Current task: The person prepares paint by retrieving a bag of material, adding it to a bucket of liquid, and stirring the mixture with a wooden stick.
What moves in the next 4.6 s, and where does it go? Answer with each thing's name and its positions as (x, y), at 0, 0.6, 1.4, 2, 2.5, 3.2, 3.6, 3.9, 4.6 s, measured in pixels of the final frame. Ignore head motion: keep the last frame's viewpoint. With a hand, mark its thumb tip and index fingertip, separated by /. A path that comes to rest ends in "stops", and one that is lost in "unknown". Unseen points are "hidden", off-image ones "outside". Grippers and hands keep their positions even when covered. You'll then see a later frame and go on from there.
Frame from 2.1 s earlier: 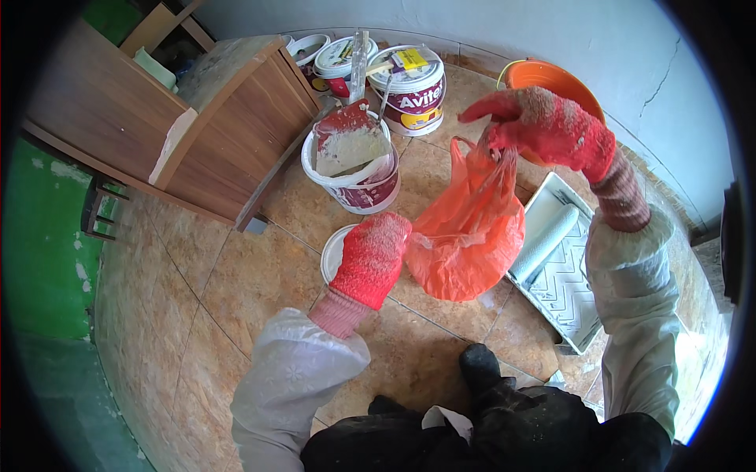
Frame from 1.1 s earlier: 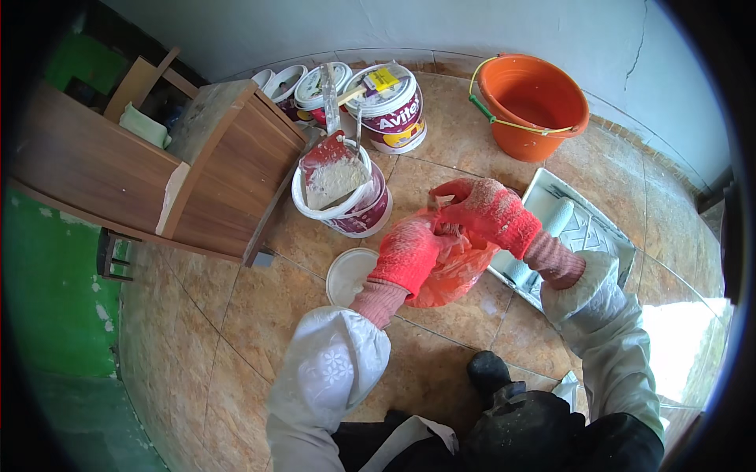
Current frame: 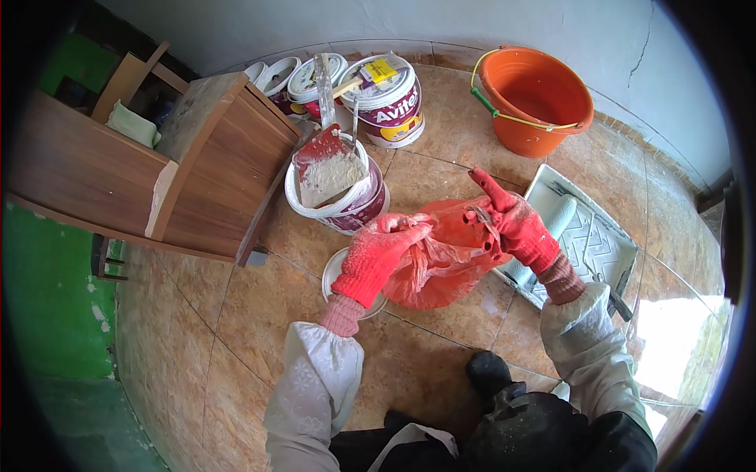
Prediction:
red plastic bag: (442, 257) (442, 265) (458, 334) (449, 432) (439, 465) (398, 471) (406, 435) (429, 447) (433, 418)
left hand: (419, 229)/(417, 226) (432, 235)/(423, 223) (444, 266)/(433, 254) (457, 396)/(447, 355) (406, 449)/(418, 432) (397, 450)/(393, 427) outside/(333, 376) (418, 409)/(439, 403) (431, 366)/(450, 342)
right hand: (479, 224)/(473, 175) (475, 216)/(474, 169) (430, 314)/(437, 216) (461, 380)/(503, 278) (488, 448)/(508, 376) (398, 451)/(391, 421) (458, 390)/(463, 389) (429, 397)/(429, 393) (425, 373)/(400, 353)

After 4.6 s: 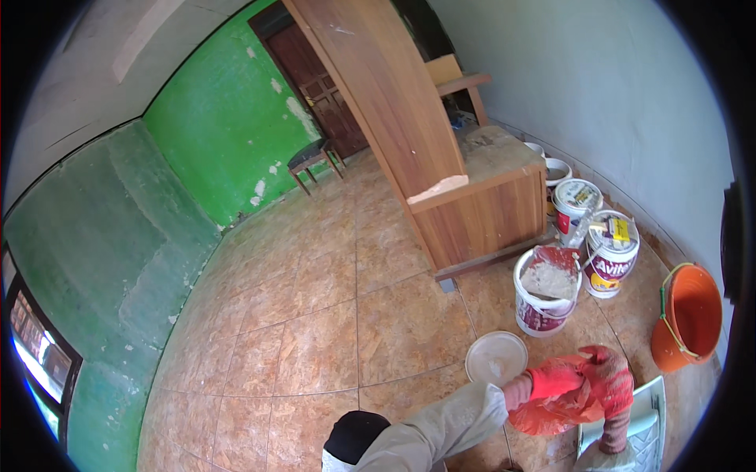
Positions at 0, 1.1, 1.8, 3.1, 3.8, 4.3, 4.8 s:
red plastic bag: (560, 408) (586, 370) (587, 372) (584, 372) (590, 372) (584, 369) (584, 370)
left hand: (582, 377)/(592, 373) (602, 336)/(596, 345) (600, 335)/(600, 347) (597, 354)/(599, 345) (593, 352)/(599, 345) (595, 352)/(598, 345) (584, 363)/(590, 354)
right hand: (586, 370)/(583, 357) (606, 341)/(605, 338) (606, 347)/(606, 344) (591, 362)/(607, 335) (601, 349)/(602, 337) (595, 354)/(596, 342) (591, 359)/(597, 344)

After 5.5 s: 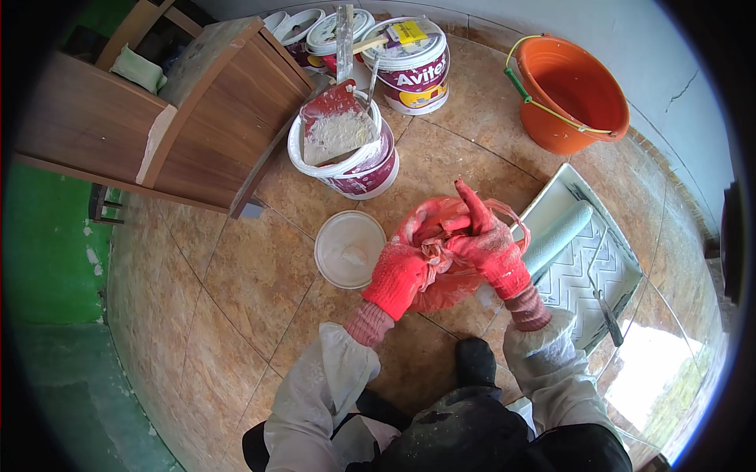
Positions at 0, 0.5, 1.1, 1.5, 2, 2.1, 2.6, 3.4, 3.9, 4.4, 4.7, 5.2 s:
red plastic bag: (444, 260) (438, 258) (443, 261) (433, 263) (417, 277) (414, 272) (375, 215) hidden hidden outside stops
left hand: (434, 250)/(427, 210) (417, 229)/(405, 204) (429, 268)/(395, 218) (418, 291)/(396, 243) (378, 296)/(329, 248) (375, 286)/(335, 243) (383, 186)/(385, 160) unknown
right hand: (449, 245)/(456, 187) (463, 236)/(461, 188) (455, 248)/(452, 212) (460, 239)/(457, 212) (467, 255)/(484, 202) (452, 263)/(466, 207) (369, 240)/(436, 136) unknown

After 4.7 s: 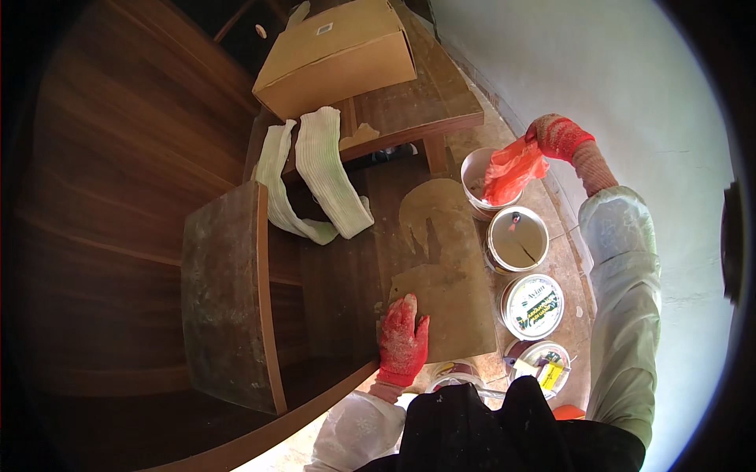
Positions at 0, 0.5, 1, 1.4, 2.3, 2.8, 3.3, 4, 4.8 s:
red plastic bag: (514, 170) (509, 157) (493, 146) (489, 161) (496, 157) (495, 164) (479, 176) (462, 376) hidden
left hand: (427, 320)/(413, 298) (424, 317)/(413, 296) (436, 305)/(426, 283) (435, 291)/(426, 272) (435, 290)/(429, 269) (440, 290)/(436, 270) (431, 297)/(427, 278) (417, 388)/(412, 378) (336, 464)/(334, 459)
right hand: (541, 141)/(532, 137) (524, 111)/(517, 109) (495, 110)/(496, 103) (489, 185)/(492, 186) (476, 160)/(487, 149) (478, 170)/(485, 158) (476, 179)/(478, 170) (506, 390)/(513, 362) outside

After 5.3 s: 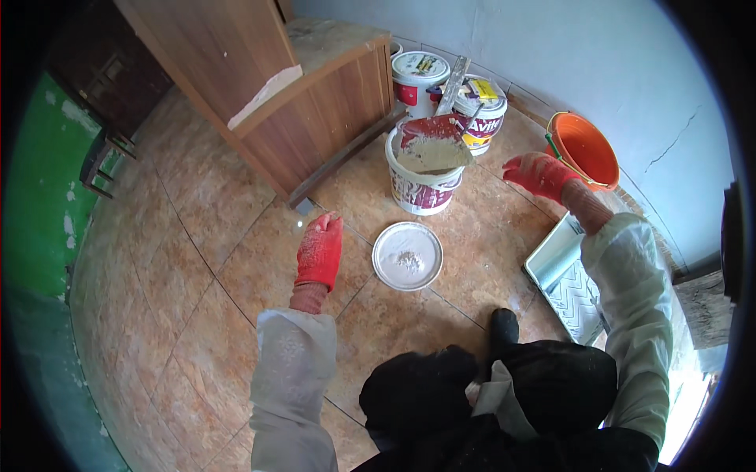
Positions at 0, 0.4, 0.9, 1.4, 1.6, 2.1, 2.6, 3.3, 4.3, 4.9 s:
wide red plastic scraper: (431, 145) (431, 145) (428, 150) (433, 148) (426, 129) (391, 154) (363, 159) (347, 173) hidden (333, 229)
thin stirring rod: (470, 123) (470, 123) (470, 123) (470, 123) (470, 123) (470, 123) (470, 123) (441, 133) (469, 190) (450, 250)
left hand: (340, 223)/(332, 215) (411, 150)/(399, 146) (433, 152)/(423, 143) (421, 143)/(411, 144) (415, 120)/(396, 118) (408, 117)/(402, 121) (374, 126)/(377, 127) (348, 155)/(351, 154) unknown
right hand: (509, 183)/(504, 175) (481, 126)/(477, 122) (467, 103)/(467, 103) (468, 100)/(466, 102) (476, 94)/(471, 93) (455, 87)/(457, 82) (458, 89)/(462, 88) (451, 121)/(454, 120) (466, 183)/(465, 181) (455, 250)/(454, 242)

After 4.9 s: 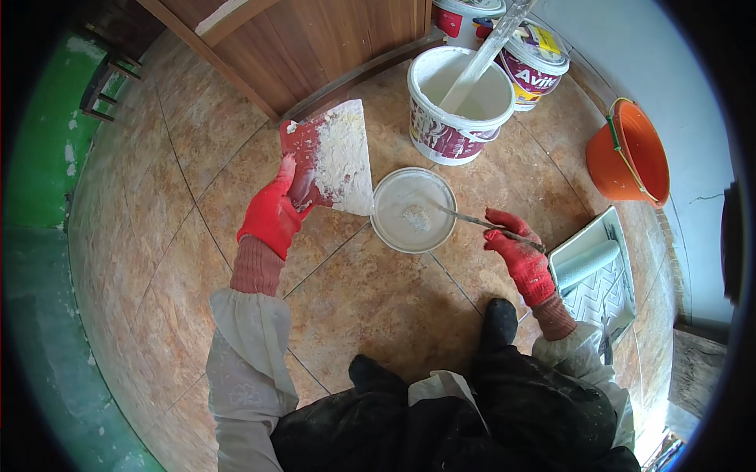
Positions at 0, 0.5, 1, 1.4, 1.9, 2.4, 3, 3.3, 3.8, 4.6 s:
wide red plastic scraper: (330, 159) (330, 162) (335, 163) (353, 154) (371, 137) (364, 116) (347, 113) (349, 117) (359, 115) (371, 102)
thin stirring rod: (478, 222) (465, 234) stops
open white and maroon paint bucket: (458, 106) (458, 106) (458, 106) (458, 106) (458, 106) (458, 97) (444, 99) (446, 110) (441, 124) (434, 116)
long flat wooden stick: (483, 59) (483, 59) (483, 59) (483, 59) (483, 59) (483, 59) (456, 49) (451, 52) (386, 57) (340, 101)
left hand: (284, 162)/(297, 158) (289, 161)/(303, 160) (294, 160)/(308, 156) (312, 151)/(323, 149) (329, 135)/(339, 139) (323, 115)/(332, 121) (308, 113)/(316, 118) (310, 117)/(316, 122) (329, 108)/(330, 128) (349, 82)/(350, 106)
right hand: (491, 232)/(491, 217) (504, 243)/(496, 237) (499, 243)/(492, 236) (509, 246)/(498, 246) (537, 154)/(535, 156) (502, 60)/(505, 67) (476, 54)/(484, 59) (475, 63)/(481, 62) (474, 78)/(483, 71) (465, 76)/(472, 59)

